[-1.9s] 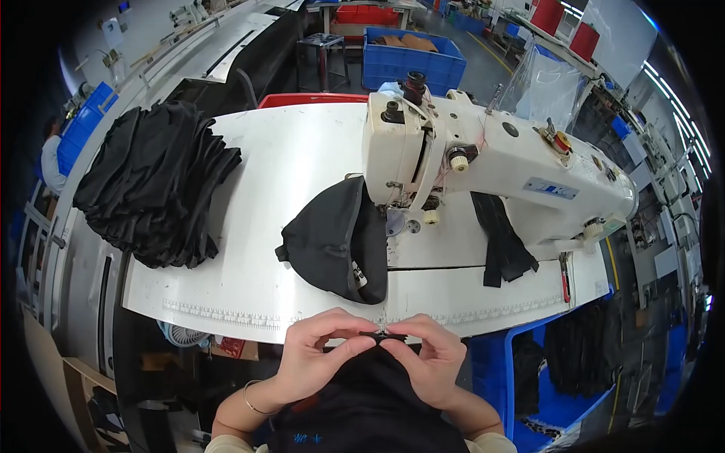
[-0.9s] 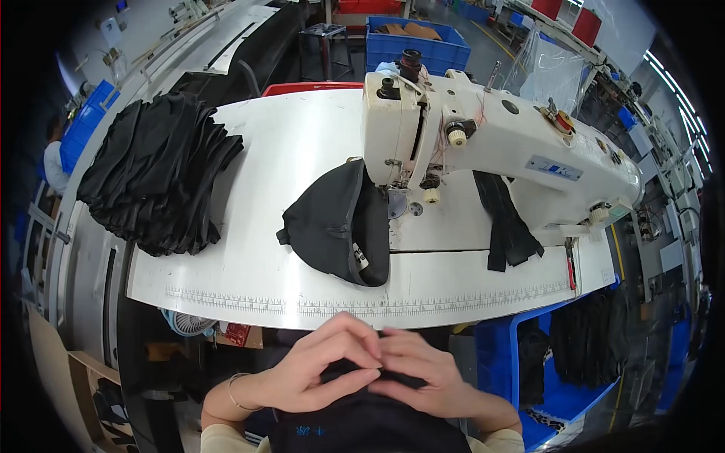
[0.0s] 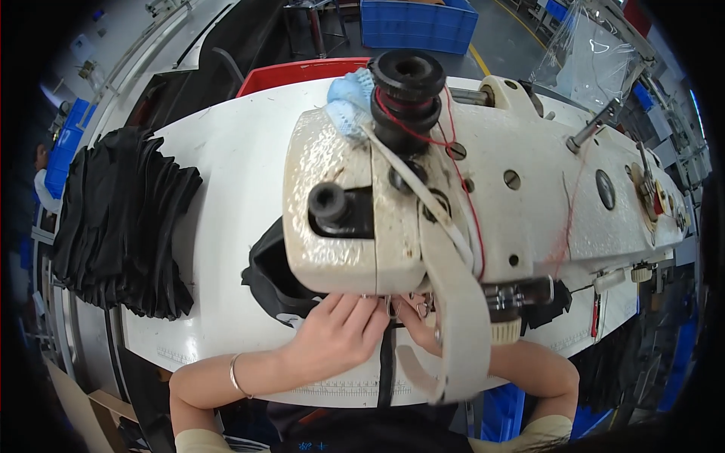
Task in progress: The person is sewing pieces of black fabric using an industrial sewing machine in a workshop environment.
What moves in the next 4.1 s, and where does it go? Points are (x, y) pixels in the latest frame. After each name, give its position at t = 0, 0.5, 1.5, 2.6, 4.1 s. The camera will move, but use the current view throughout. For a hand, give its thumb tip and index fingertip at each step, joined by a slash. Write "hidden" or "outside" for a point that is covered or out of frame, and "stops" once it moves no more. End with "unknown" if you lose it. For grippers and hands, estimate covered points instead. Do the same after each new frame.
black fabric pouch: (275, 277) (241, 271) hidden (260, 286) (292, 270)
black zipper strip: (387, 360) (388, 371) (382, 377) (382, 367) (383, 338)
left hand: (363, 324)/(378, 303) (346, 313)/(371, 293) (353, 314)/(371, 291) (352, 326)/(368, 308) (342, 325)/(343, 310)
right hand: (406, 315)/(393, 299) (403, 321)/(379, 304) (378, 333)/(372, 318) (399, 337)/(392, 320) (411, 352)/(379, 346)

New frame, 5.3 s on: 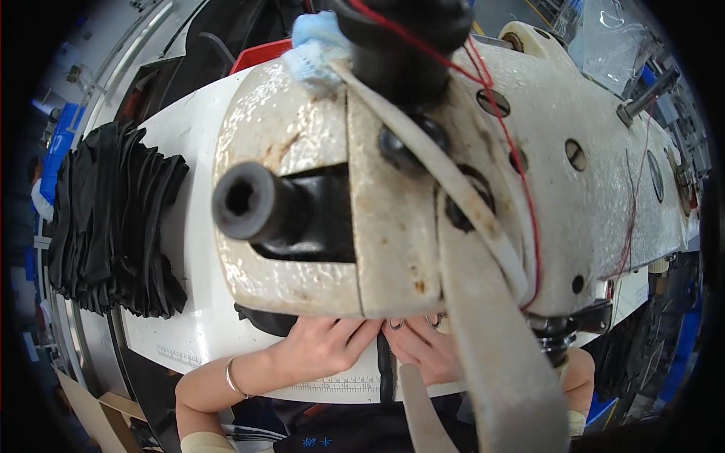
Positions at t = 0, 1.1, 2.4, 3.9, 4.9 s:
black fabric pouch: (266, 319) (305, 319) (325, 314) (328, 320) hidden
black zipper strip: (386, 362) (389, 339) (386, 333) (387, 345) hidden
left hand: (358, 328)/(379, 309) (322, 400)/(337, 381) (342, 408)/(360, 390) (362, 366)/(376, 345) (350, 311)/(364, 286)
right hand: (401, 341)/(395, 321) (393, 411)/(385, 395) (405, 416)/(397, 399) (406, 384)/(392, 364) (411, 328)/(412, 311)

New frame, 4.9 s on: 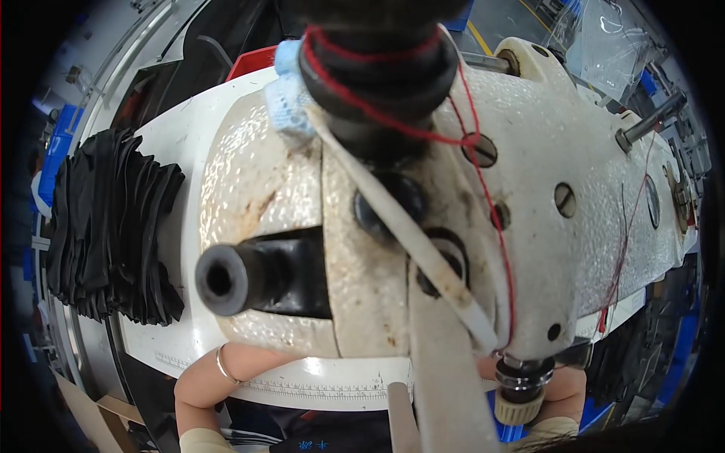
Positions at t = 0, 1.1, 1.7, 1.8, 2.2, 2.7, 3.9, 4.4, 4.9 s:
black fabric pouch: hidden hidden (260, 315) (231, 318) (224, 326) (231, 317) (243, 248) (240, 268) (241, 275)
black zipper strip: hidden (423, 352) (348, 410) (370, 383) (344, 355) (358, 349) (377, 329) stops
left hand: (345, 320)/(360, 297) (333, 294)/(353, 271) (306, 351)/(312, 346) (278, 331)/(282, 331) (329, 344)/(310, 295) (336, 310)/(339, 290) (311, 320)/(314, 262) (229, 320)/(205, 273) (198, 290)/(194, 272)
right hand: (406, 337)/(407, 320) (408, 311)/(396, 301) (367, 408)/(362, 396) (351, 361)/(357, 353) (340, 312)/(334, 309) (373, 364)/(351, 354) (397, 377)/(373, 360) (336, 369)/(332, 357) (317, 297)/(314, 288)

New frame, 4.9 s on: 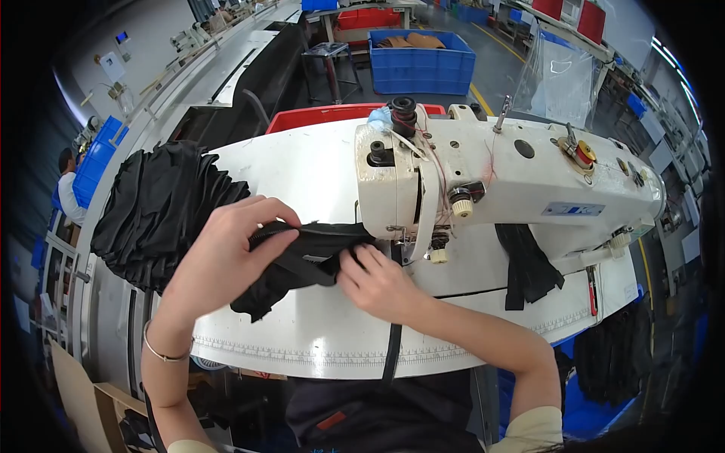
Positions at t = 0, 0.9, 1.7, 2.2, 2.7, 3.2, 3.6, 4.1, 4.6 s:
black fabric pouch: (297, 258) (304, 261) (272, 276) (261, 282) (254, 301) (281, 283) (283, 287) (280, 264) (288, 267)
black zipper strip: (393, 345) (388, 334) (380, 354) (378, 355) (378, 355) (384, 337) (388, 339) (383, 335) (384, 331)
left hand: (289, 232)/(289, 221) (363, 283)/(374, 258) (340, 286)/(360, 280) (366, 305)/(375, 288) (364, 308)/(374, 294) (368, 305)/(376, 291) (375, 307)/(384, 289) (368, 298)/(385, 279) (374, 296)/(389, 280)
right hand: (353, 281)/(351, 272) (404, 329)/(396, 294) (412, 325)/(406, 310) (407, 333)/(412, 324) (404, 332)/(407, 322) (403, 325)/(388, 299) (415, 309)/(400, 295) (417, 317)/(417, 310) (418, 308)/(412, 301)

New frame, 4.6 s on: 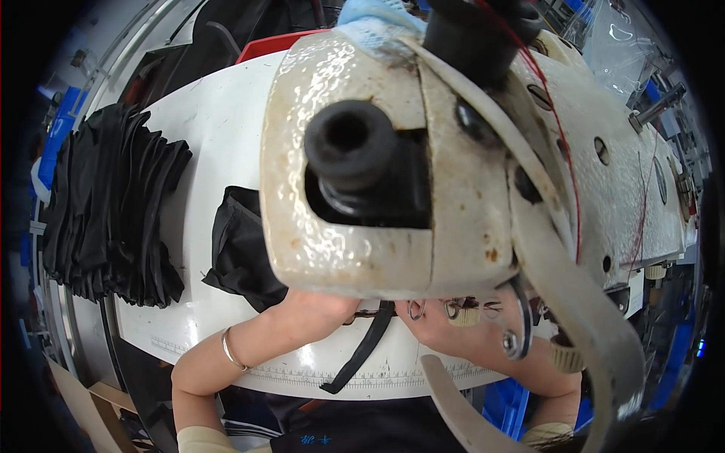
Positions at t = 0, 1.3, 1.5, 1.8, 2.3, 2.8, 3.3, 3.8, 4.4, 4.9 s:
black fabric pouch: (244, 251) (275, 259) (266, 253) (253, 275) (241, 290) (251, 317) (259, 247) (324, 305) (289, 280) (325, 306)
black zipper strip: (367, 343) (385, 271) (372, 335) (371, 343) (376, 346) (378, 355) (374, 324) (389, 319) (389, 309) (392, 307)
left hand: (355, 293)/(375, 273) (353, 294)/(366, 272) (340, 297)/(352, 270) (364, 299)/(359, 281) (338, 298)/(363, 277) (355, 316)/(376, 300) (354, 282)/(367, 268) (346, 397)/(351, 391) (243, 308)/(255, 273) (364, 388)/(372, 374)
right hand: (411, 312)/(404, 302) (402, 313)/(389, 296) (403, 316)/(389, 300) (408, 322)/(399, 305) (409, 324)/(405, 309) (391, 332)/(378, 308) (407, 313)/(395, 291) (405, 385)/(392, 372) (408, 385)/(398, 373) (407, 391)/(399, 376)

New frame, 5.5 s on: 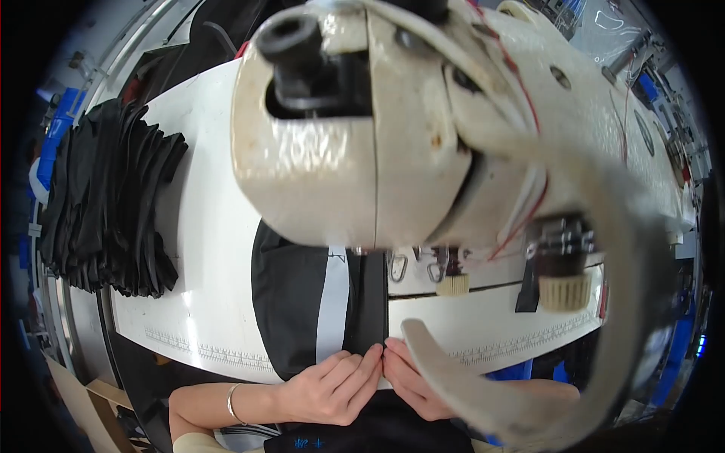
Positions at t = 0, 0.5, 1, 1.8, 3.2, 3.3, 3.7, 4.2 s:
black fabric pouch: (317, 300) hidden hidden hidden hidden (256, 156) (296, 158) (298, 311)
left hand: (358, 376)/(370, 356) (340, 306)/(360, 287) (342, 310)/(358, 293) (337, 313)/(349, 302) (344, 294)/(364, 277) (343, 285)/(365, 267) (350, 253)/(360, 236) (368, 411)/(365, 404)
right hand: (408, 379)/(394, 359) (396, 303)/(398, 291) (398, 304)/(398, 290) (399, 311)/(395, 293) (410, 298)/(403, 278) (410, 299)/(403, 276) (411, 275)/(413, 254) (353, 310)/(333, 311)

